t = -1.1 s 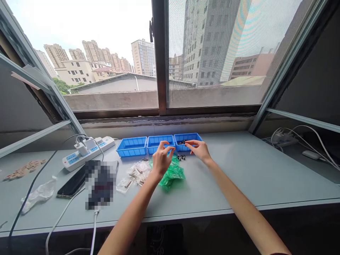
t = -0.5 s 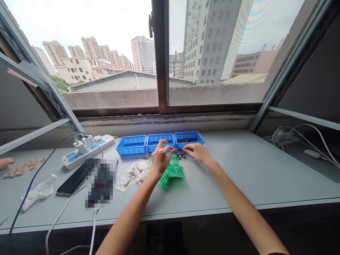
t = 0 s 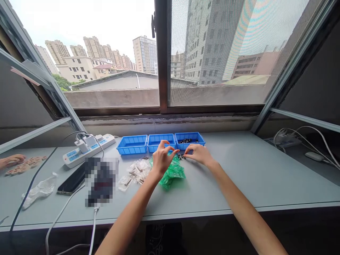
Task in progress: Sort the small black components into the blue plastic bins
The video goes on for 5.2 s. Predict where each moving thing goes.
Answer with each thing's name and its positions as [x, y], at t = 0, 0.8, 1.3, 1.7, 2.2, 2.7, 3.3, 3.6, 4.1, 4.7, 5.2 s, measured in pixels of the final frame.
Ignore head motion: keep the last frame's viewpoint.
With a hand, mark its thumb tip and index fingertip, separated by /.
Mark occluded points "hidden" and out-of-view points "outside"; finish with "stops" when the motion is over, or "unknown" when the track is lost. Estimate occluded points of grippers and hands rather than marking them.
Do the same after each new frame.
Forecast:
small black component: hidden hidden [184, 157] [181, 152] [179, 150] [177, 147] stops
right hand: [184, 155]/[185, 156] [186, 159]/[182, 156] [186, 158]/[183, 156] [182, 151]/[179, 147] [179, 149]/[177, 144] [179, 144]/[178, 147] [177, 147]/[179, 150] [178, 146]/[179, 144] [178, 148]/[177, 144] [177, 147]/[177, 146] [175, 151]/[173, 149]

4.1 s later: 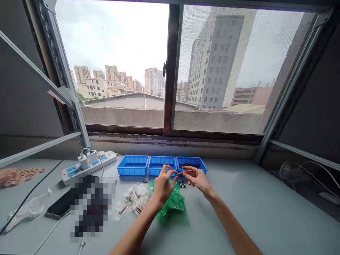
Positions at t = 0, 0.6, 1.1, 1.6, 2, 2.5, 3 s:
small black component: [179, 174] [179, 174] [178, 173] [187, 168] [196, 163] [195, 165] hidden
right hand: [181, 173]/[181, 169] [180, 173]/[180, 171] [178, 176]/[177, 173] [186, 169]/[186, 166] [195, 163]/[194, 164] [193, 163]/[193, 165] [184, 176]/[186, 178]

